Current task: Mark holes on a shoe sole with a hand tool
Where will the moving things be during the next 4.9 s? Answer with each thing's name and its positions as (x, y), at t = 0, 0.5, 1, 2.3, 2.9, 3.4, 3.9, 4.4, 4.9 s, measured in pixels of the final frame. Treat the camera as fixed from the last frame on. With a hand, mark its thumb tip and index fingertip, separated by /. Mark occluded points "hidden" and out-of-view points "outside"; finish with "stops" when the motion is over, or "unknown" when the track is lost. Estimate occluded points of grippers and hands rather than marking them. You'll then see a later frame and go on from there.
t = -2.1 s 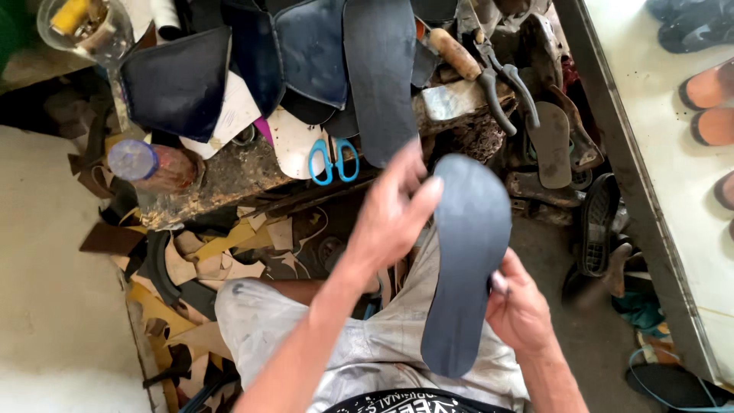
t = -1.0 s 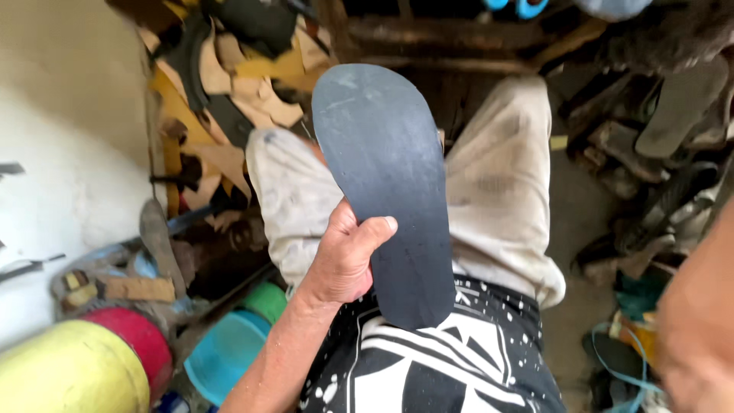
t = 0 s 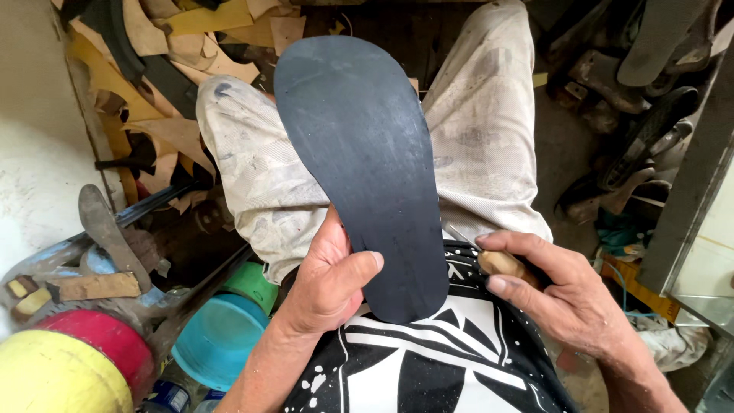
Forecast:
black shoe sole: (369, 174) (367, 171) (369, 170) (388, 167) (389, 203) (370, 167) (373, 159) stops
wooden-handled awl: (502, 264) (493, 266) (489, 261) (497, 261) (541, 248) (448, 261) (421, 259) stops
left hand: (377, 256)/(383, 190) (381, 267)/(385, 196) (382, 271)/(389, 191) (394, 271)/(407, 200) (383, 261)/(390, 206) (379, 244)/(397, 204) stops
right hand: (496, 283)/(483, 246) (492, 290)/(475, 250) (489, 287)/(473, 247) (494, 278)/(462, 250) (539, 267)/(514, 229) (446, 281)/(430, 241) (425, 279)/(404, 240) stops

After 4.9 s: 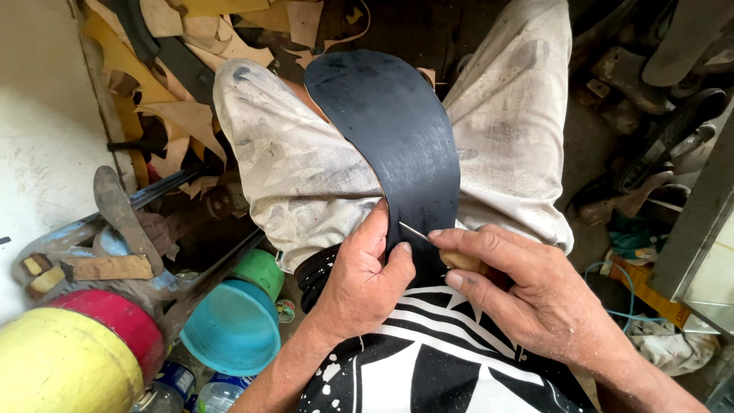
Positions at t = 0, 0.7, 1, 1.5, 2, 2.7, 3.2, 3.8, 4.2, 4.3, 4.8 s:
black shoe sole: (401, 151) (392, 140) (388, 138) (396, 163) (385, 140) (377, 153) (380, 149) (380, 147) (381, 138) (389, 138) (378, 149)
wooden-handled awl: (459, 259) (457, 256) (454, 252) (504, 179) (475, 209) (514, 211) (500, 204) (497, 204) (508, 205) (508, 204) (512, 198)
left hand: (405, 244)/(421, 193) (401, 245)/(408, 188) (400, 245)/(395, 192) (391, 233)/(395, 170) (388, 207)/(406, 147) (393, 191)/(404, 161) (396, 193)/(405, 163) (395, 195)/(403, 163) (400, 198)/(410, 168) (402, 197)/(414, 173) (382, 193)/(404, 154)
right hand: (452, 279)/(432, 239) (450, 273)/(429, 236) (448, 271)/(425, 233) (471, 217)/(474, 167) (446, 248)/(457, 198) (504, 230)/(505, 179) (492, 229)/(493, 178) (490, 226)/(488, 179) (499, 228)/(494, 173) (501, 226)/(494, 175) (507, 221)/(499, 175)

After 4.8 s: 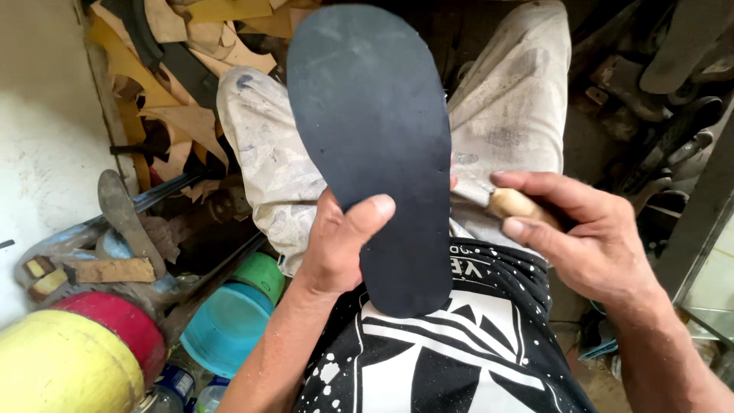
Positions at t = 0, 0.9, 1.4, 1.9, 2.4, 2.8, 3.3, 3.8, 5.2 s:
black shoe sole: (381, 157) (360, 144) (356, 136) (334, 141) (341, 141) (344, 146) (347, 147) (358, 156) (470, 164)
wooden-handled awl: (512, 205) (461, 226) (448, 224) (455, 224) (464, 225) (449, 226) (441, 225) (508, 177) (659, 157)
left hand: (384, 201)/(406, 162) (289, 155)/(422, 142) (286, 166)/(351, 130) (276, 197)/(340, 137) (316, 199)/(326, 240) (306, 185)/(357, 142) (306, 182)/(346, 141) (324, 182)/(333, 135) (440, 195)/(441, 178)
right hand: (507, 227)/(499, 182) (461, 248)/(462, 203) (449, 242)/(454, 201) (459, 243)/(460, 203) (467, 247)/(468, 205) (454, 249)/(452, 206) (447, 247)/(450, 203) (468, 228)/(483, 180) (606, 167)/(639, 145)

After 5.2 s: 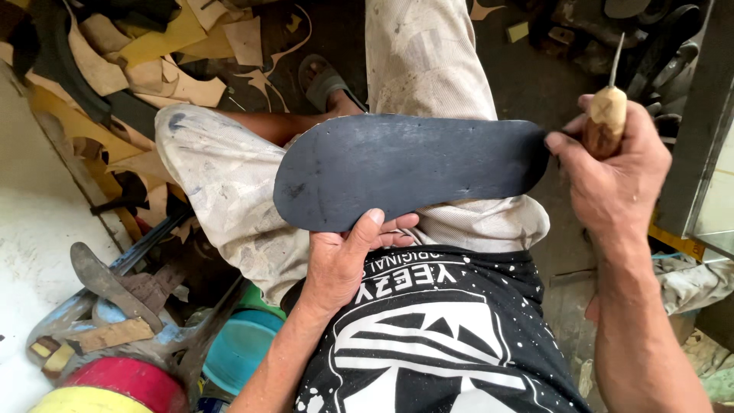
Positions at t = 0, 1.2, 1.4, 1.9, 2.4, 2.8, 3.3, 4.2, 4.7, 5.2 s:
black shoe sole: (407, 168) (406, 168) (407, 168) (409, 167) (410, 162) (411, 162) (411, 162) (417, 155) (414, 153) (410, 157)
wooden-handled awl: (606, 115) (484, 229) (483, 229) (481, 227) (482, 225) (482, 225) (484, 225) (524, 196) (525, 173) (475, 228)
left hand: (376, 213)/(380, 189) (384, 216)/(398, 204) (385, 216)/(399, 204) (360, 215)/(391, 197) (372, 207)/(400, 196) (371, 208)/(394, 191) (378, 212)/(393, 184) (373, 200)/(398, 179) (359, 199)/(375, 196) (363, 214)/(380, 189)
right hand: (554, 135)/(582, 105) (480, 250)/(480, 214) (480, 249)/(479, 214) (477, 246)/(477, 214) (478, 245)/(478, 211) (478, 245)/(478, 211) (481, 242)/(479, 212) (519, 215)/(517, 179) (521, 188)/(526, 159) (471, 249)/(475, 213)

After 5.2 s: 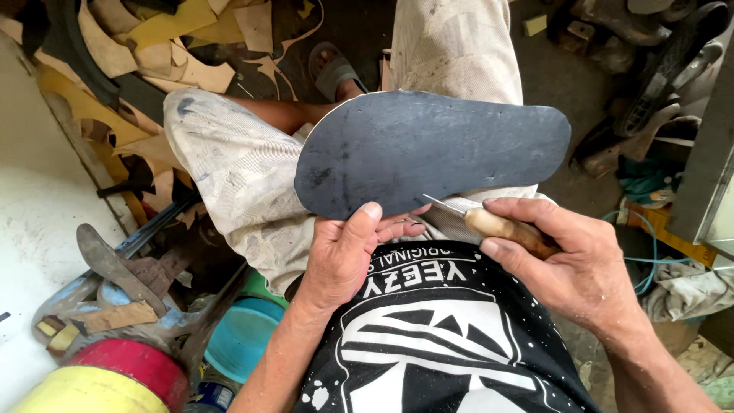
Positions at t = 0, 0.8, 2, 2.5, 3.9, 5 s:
black shoe sole: (427, 149) (430, 150) (428, 141) (428, 146) (435, 140) (444, 158)
wooden-handled awl: (491, 225) (484, 228) (485, 231) (437, 246) (423, 240) (482, 193)
left hand: (376, 207)/(394, 181) (379, 208)/(401, 186) (326, 182)/(373, 170) (335, 200)/(378, 185) (335, 197)/(377, 177) (368, 196)/(382, 171)
right hand: (486, 247)/(491, 209) (479, 247)/(482, 212) (480, 253)/(485, 213) (434, 268)/(436, 228) (421, 257)/(421, 219) (476, 212)/(482, 173)

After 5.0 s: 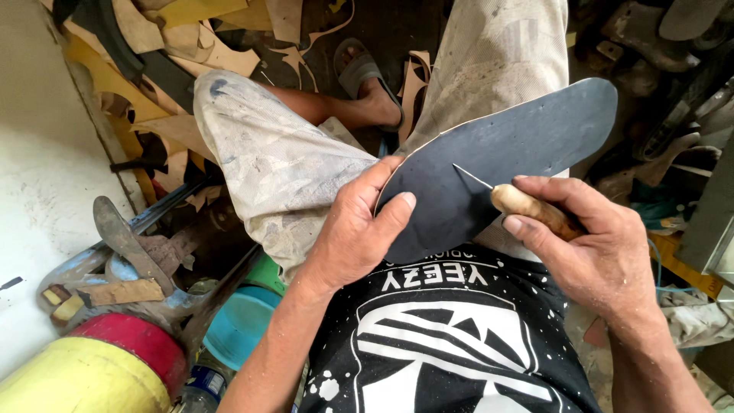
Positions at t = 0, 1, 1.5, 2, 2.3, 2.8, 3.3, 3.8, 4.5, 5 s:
black shoe sole: (491, 164) (499, 163) (499, 163) (500, 163) (508, 160) (503, 163) (500, 172) (505, 169) (516, 180) (519, 153)
wooden-handled awl: (518, 203) (489, 227) (480, 224) (483, 229) (482, 230) (536, 179) (553, 153) (573, 146) (595, 146) (572, 147)
left hand: (410, 195)/(423, 171) (416, 203)/(441, 169) (418, 205)/(443, 177) (417, 213)/(423, 169) (415, 211)/(427, 166) (416, 197)/(435, 177) (428, 174)/(455, 163) (433, 185)/(457, 167) (462, 185)/(481, 169) (461, 201)/(481, 170)
right hand: (510, 221)/(520, 183) (481, 248)/(490, 206) (473, 246)/(479, 206) (475, 250)/(483, 209) (472, 251)/(480, 211) (525, 201)/(533, 164) (553, 164)/(552, 141) (584, 149)/(566, 137) (607, 154)/(594, 131) (576, 163)/(576, 134)

